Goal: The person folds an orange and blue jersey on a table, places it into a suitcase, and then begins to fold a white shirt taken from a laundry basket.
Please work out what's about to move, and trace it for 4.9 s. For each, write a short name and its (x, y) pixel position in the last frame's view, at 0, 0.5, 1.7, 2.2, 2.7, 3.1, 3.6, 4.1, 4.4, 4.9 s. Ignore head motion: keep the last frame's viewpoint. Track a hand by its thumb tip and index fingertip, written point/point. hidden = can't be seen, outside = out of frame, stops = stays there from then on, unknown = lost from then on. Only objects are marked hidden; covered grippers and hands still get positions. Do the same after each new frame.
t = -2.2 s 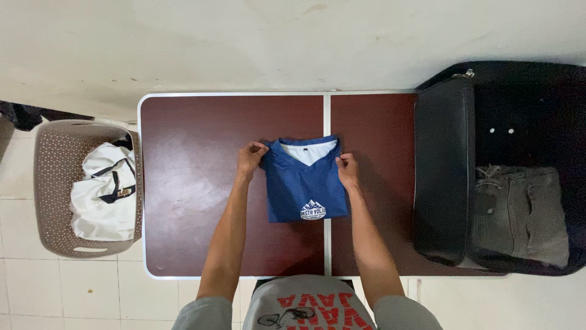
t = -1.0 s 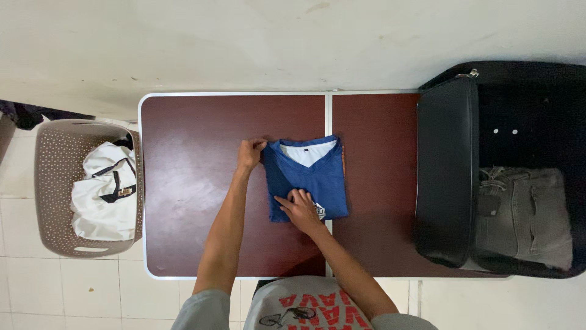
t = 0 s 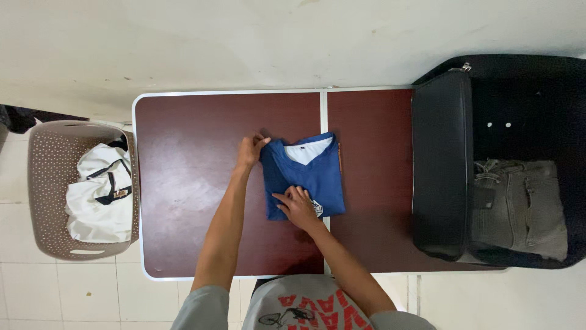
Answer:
blue V-neck jersey: (303, 177) (305, 176) (303, 174) (301, 176) (302, 178) (302, 174) (303, 172) (303, 181) (308, 183) (319, 188)
left hand: (268, 139)/(263, 142) (266, 142)/(263, 145) (268, 200)/(265, 204) (267, 206)/(267, 207) (263, 195)/(259, 194) (274, 169)/(271, 170) (273, 167)/(271, 169) (273, 173)/(274, 172) (274, 176)/(275, 171) (283, 178)/(285, 172)
right hand: (279, 205)/(274, 194) (338, 145)/(341, 141) (338, 196)/(341, 194) (336, 202)/(340, 199) (337, 191)/(342, 185) (327, 166)/(333, 167) (332, 164)/(343, 159) (332, 172)/(339, 160) (340, 174)/(342, 161) (357, 184)/(359, 168)

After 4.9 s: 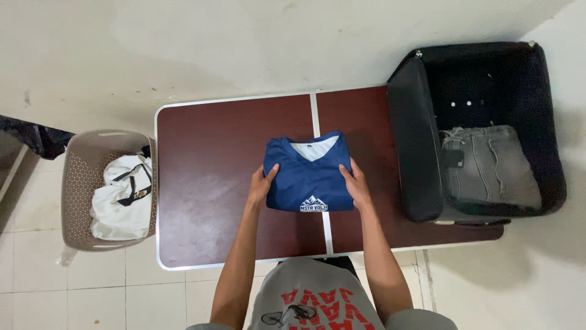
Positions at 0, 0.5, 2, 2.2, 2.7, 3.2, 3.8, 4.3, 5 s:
blue V-neck jersey: (309, 173) (343, 165) (440, 131) (437, 128) (439, 124) (434, 128) (416, 129) stops
left hand: (277, 165)/(279, 163) (310, 151)/(309, 143) (445, 102)/(446, 90) (442, 101)/(445, 88) (431, 135)/(429, 129) (410, 160)/(407, 156) (392, 142)/(395, 133) (402, 131)/(400, 109) (406, 133)/(412, 113)
right hand: (340, 166)/(343, 155) (381, 163)/(384, 149) (459, 153)/(466, 150) (447, 149)/(453, 149) (439, 156)/(442, 150) (430, 156)/(431, 156) (427, 153)/(434, 161) (449, 120)/(458, 109) (447, 102)/(452, 99)

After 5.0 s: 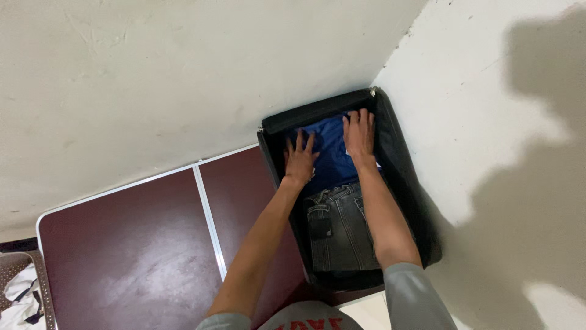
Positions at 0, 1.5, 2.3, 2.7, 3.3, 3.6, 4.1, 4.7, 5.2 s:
left hand: (318, 160)/(316, 138) (310, 162)/(301, 143) (331, 164)/(298, 135) (331, 169)/(297, 136) (322, 166)/(326, 154) (323, 167)/(327, 157) (319, 149)/(321, 129) (313, 156)/(311, 132) (313, 163)/(304, 132)
right hand: (343, 118)/(349, 112) (330, 147)/(335, 128) (328, 145)/(340, 121) (325, 147)/(339, 122) (347, 132)/(350, 115) (345, 130)/(350, 115) (349, 132)/(345, 111) (347, 154)/(352, 153) (348, 171)/(360, 170)

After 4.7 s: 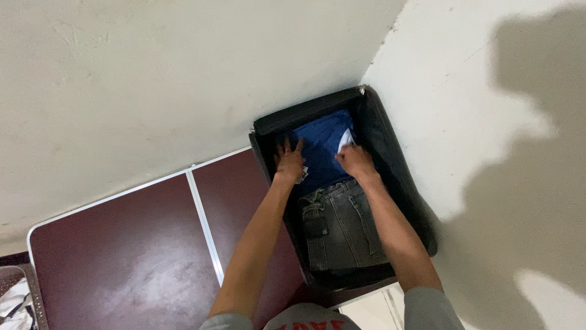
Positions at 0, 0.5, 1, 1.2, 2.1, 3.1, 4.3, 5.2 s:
blue V-neck jersey: (322, 151) (321, 150) (323, 150) (322, 149) (321, 147) (326, 143) (332, 143) (332, 143)
left hand: (304, 162)/(302, 137) (305, 168)/(295, 138) (310, 188)/(307, 167) (309, 190)/(315, 173) (308, 187)/(314, 175) (309, 185)/(310, 180) (265, 196)/(266, 190) (202, 266)/(203, 262)
right hand: (338, 158)/(343, 157) (340, 175)/(353, 173) (333, 154)/(337, 133) (328, 154)/(334, 134) (335, 124)/(341, 109) (332, 170)/(342, 173) (297, 176)/(301, 162) (228, 239)/(232, 218)

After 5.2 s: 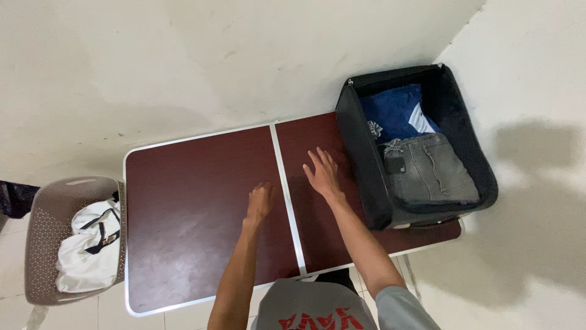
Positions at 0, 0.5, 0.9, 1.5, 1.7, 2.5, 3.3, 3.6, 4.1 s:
white shirt with black trim: (90, 248) (90, 248) (90, 248) (90, 248) (90, 248) (90, 248) (90, 248) (90, 248) (80, 274)
left hand: (272, 188)/(271, 187) (259, 201)/(258, 201) (266, 207)/(264, 205) (262, 219)/(260, 215) (257, 224)/(254, 220) (175, 253)/(177, 249) (135, 283)/(129, 276) (144, 286)/(129, 278) (93, 275)/(98, 278)
right hand: (306, 166)/(312, 151) (296, 182)/(304, 166) (295, 192)/(302, 176) (289, 199)/(296, 183) (282, 202)/(289, 185) (205, 226)/(209, 210) (134, 259)/(132, 254) (142, 259)/(135, 259) (117, 259)/(114, 254)

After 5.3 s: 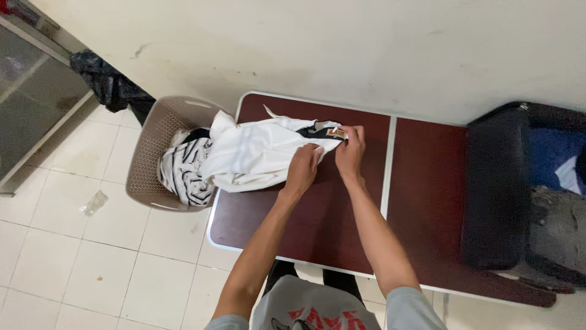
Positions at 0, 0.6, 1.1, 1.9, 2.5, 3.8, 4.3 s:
white shirt with black trim: (266, 151) (281, 160) (275, 160) (332, 172) (336, 180) (337, 182) (333, 184)
left hand: (316, 152)/(314, 151) (260, 173)/(236, 170) (254, 178)/(249, 170) (322, 181)/(323, 182) (329, 215)/(322, 201) (355, 209)/(339, 199) (326, 205)/(325, 204)
right hand: (342, 140)/(340, 129) (355, 162)/(350, 151) (339, 180)/(329, 164) (408, 193)/(403, 180) (405, 213)/(409, 196) (347, 228)/(345, 217) (379, 199)/(391, 189)

